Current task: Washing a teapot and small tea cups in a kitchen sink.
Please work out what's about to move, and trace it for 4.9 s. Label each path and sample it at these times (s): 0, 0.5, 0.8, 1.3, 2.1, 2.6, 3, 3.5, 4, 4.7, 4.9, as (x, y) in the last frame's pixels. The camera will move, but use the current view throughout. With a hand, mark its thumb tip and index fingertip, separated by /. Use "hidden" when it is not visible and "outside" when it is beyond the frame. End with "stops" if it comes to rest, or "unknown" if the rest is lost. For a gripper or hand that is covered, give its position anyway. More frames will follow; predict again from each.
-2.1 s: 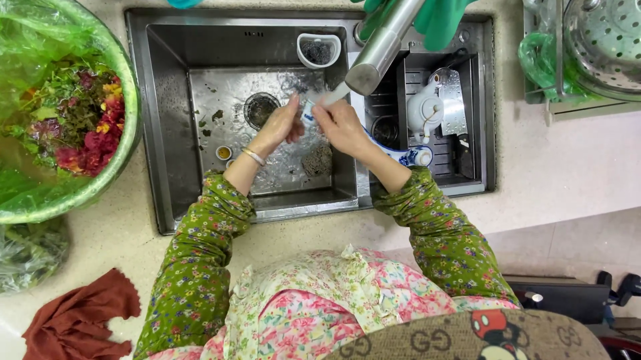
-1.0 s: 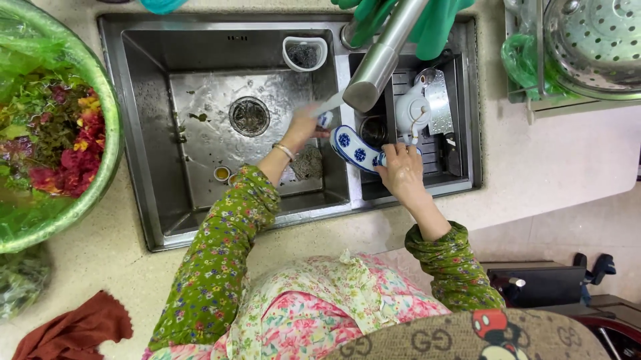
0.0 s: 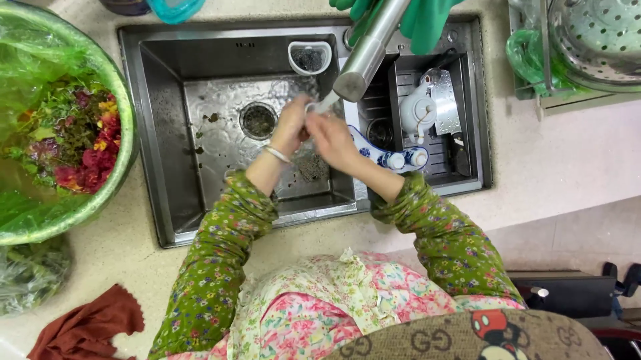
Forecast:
small blue-and-white tea cup: (311, 110) (308, 117) (310, 132) (382, 157) (386, 160) stops
small blue-and-white tea cup: hidden hidden hidden (257, 128) (304, 120) (316, 109) (311, 105) (309, 122) (337, 132) hidden hidden
small blue-and-white tea cup: (244, 182) (244, 182) (244, 182) (244, 182) (244, 182) (244, 182) (245, 183) (247, 184) (248, 185) (318, 120) (304, 117)
left hand: (299, 91)/(310, 101) (296, 100)/(307, 120) (258, 161)/(246, 154) (270, 140)/(273, 130) (301, 105)/(313, 115) (304, 94)/(318, 104) (298, 103)/(309, 95) (297, 101)/(309, 125) (261, 192)/(257, 182) (314, 107)/(325, 112) (301, 105)/(309, 113)
right hand: (317, 117)/(313, 121) (312, 113)/(313, 112) (309, 136)/(313, 124) (374, 169)/(377, 149) (305, 134)/(308, 128) (320, 111)/(314, 119) (323, 96)/(321, 106) (305, 126)/(306, 126) (328, 149)/(334, 123) (332, 125)/(329, 106) (306, 120)/(309, 105)

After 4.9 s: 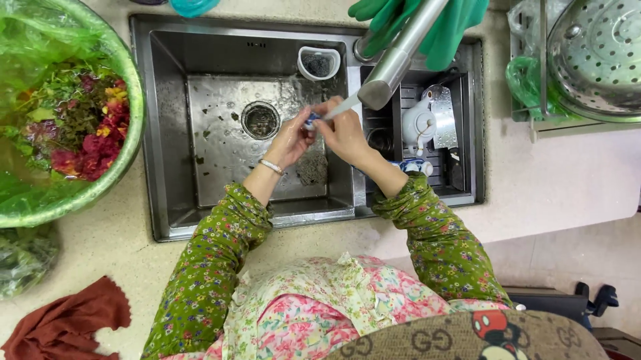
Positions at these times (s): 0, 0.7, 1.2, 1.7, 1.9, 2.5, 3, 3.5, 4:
curved blue-and-white cup tray: (395, 166) (395, 166) (395, 166) (395, 166) (395, 166) (442, 167) (451, 166) (436, 167) (455, 174)
small blue-and-white tea cup: (427, 169) (427, 169) (427, 169) (439, 167) (444, 166) (459, 163) (463, 163) hidden hidden
small blue-and-white tea cup: (412, 168) (412, 168) (412, 168) (412, 168) (412, 168) (428, 167) (432, 166) (423, 167) (424, 163)
small blue-and-white tea cup: (391, 169) (391, 169) (391, 169) (391, 169) (391, 169) (403, 169) (405, 168) (395, 170) (393, 165)
small blue-and-white tea cup: (311, 120) (311, 134) (323, 115) (321, 110) (347, 128) hidden hidden hidden hidden
steel faucet spout: (402, 50) (402, 50) (402, 50) (402, 50) (378, 59) (416, 52) stops
left hand: (307, 108)/(314, 116) (306, 99)/(313, 122) (307, 102)/(314, 103) (328, 118)/(324, 106) (346, 141)/(343, 112) (377, 178)/(390, 145) (385, 187)/(404, 150) (373, 185)/(395, 159) (378, 189)/(382, 160)
right hand: (313, 123)/(317, 109) (310, 145)/(305, 135) (320, 114)/(316, 119) (334, 112)/(326, 101) (407, 69)/(420, 50) (430, 123)/(433, 106) (407, 66)/(422, 39) (408, 192)/(414, 159) (410, 175)/(412, 153)

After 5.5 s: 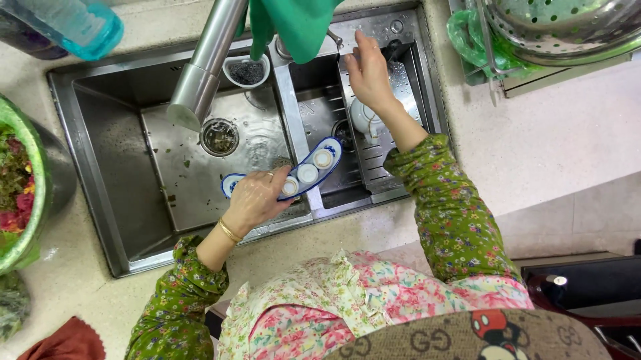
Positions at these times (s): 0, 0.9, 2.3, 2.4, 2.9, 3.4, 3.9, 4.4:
white ceramic teapot: (367, 116) (372, 110) (405, 179) (442, 200) outside outside outside outside
curved blue-and-white cup tray: (286, 190) (258, 204) (283, 214) (336, 209) outside outside outside outside
small blue-and-white tea cup: (322, 158) (289, 166) (323, 179) (377, 179) outside outside outside outside
small blue-and-white tea cup: (307, 173) (275, 185) (313, 203) (374, 202) outside outside outside outside
small blue-and-white tea cup: (288, 186) (258, 200) (289, 214) (345, 210) outside outside outside outside
left hand: (291, 203)/(287, 169) (266, 214)/(259, 181) (289, 223)/(288, 189) (339, 221)/(345, 185) (638, 237)/outside outside outside outside
right hand: (347, 56)/(355, 31) (382, 127)/(393, 114) (433, 185)/(440, 185) (474, 219)/(468, 211) outside outside outside outside

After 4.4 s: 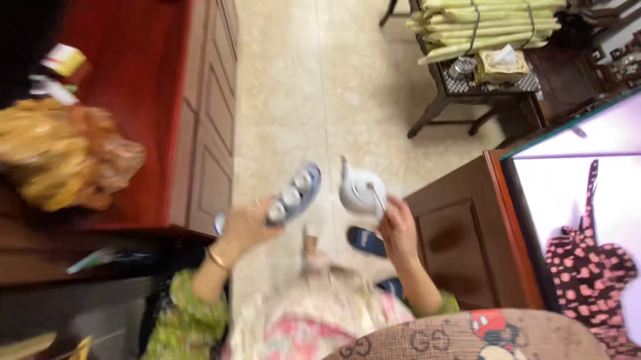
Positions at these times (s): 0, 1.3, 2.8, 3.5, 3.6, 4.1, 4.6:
white ceramic teapot: (362, 192) outside outside outside outside outside outside
curved blue-and-white cup tray: (276, 215) outside outside outside outside outside outside
small blue-and-white tea cup: (302, 182) outside outside outside outside outside outside
small blue-and-white tea cup: (289, 197) outside outside outside outside outside outside
small blue-and-white tea cup: (276, 211) outside outside outside outside outside outside
left hand: (282, 222)/(274, 195) outside outside outside outside outside outside
right hand: (387, 200)/(384, 190) outside outside outside outside outside outside

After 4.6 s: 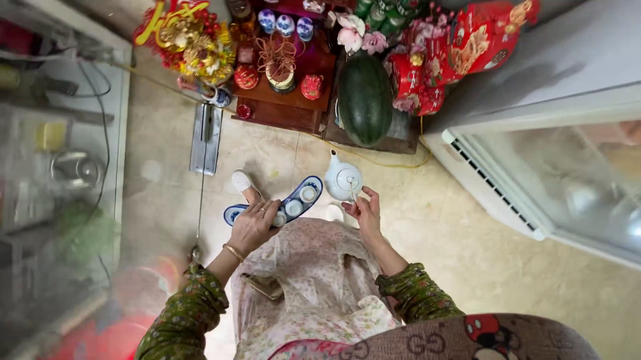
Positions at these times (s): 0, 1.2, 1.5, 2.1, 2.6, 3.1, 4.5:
white ceramic teapot: (343, 181) (343, 128) (341, 136) (361, 166) (411, 142) (383, 126) (383, 126)
curved blue-and-white cup tray: (278, 219) (290, 130) (289, 129) (281, 116) stops
small blue-and-white tea cup: (309, 194) (316, 126) (314, 125) (304, 113) stops
small blue-and-white tea cup: (293, 207) (304, 129) (303, 127) (294, 116) stops
small blue-and-white tea cup: (278, 218) (293, 130) (292, 129) (283, 116) stops
small blue-and-white tea cup: hidden hidden (269, 118) (263, 106) stops
glass door with steel handle: (90, 200) hidden hidden hidden hidden hidden outside
left hand: (279, 220)/(277, 195) (285, 151)/(293, 134) (282, 154)/(293, 131) (281, 194)/(280, 170) (329, 173)/(330, 151) (235, 214)/(227, 202) outside
right hand: (358, 192)/(362, 183) (357, 188)/(365, 180) (355, 199)/(362, 190) (370, 218)/(377, 214) (408, 171)/(416, 168) (328, 183)/(326, 179) outside

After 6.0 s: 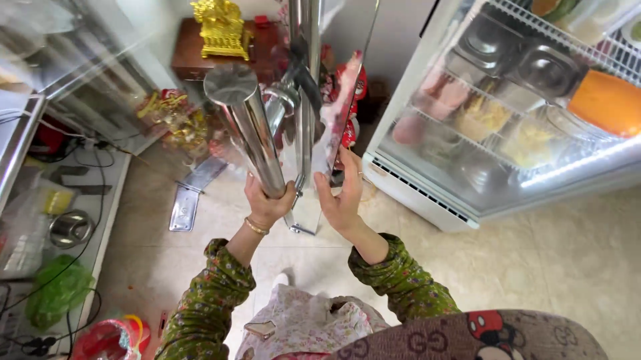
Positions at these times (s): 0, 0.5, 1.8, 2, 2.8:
glass door with steel handle: (255, 140) (311, 80) hidden hidden hidden
black and steel U-lock: (303, 130) (349, 73) hidden hidden hidden
left hand: (290, 183)/(280, 165) (322, 136)/(309, 118) (499, 271)/(538, 240) (560, 318)/(608, 294) outside
right hand: (317, 176)/(334, 152) (313, 185)/(327, 159) (507, 301)/(531, 293) (583, 352)/(611, 350) outside

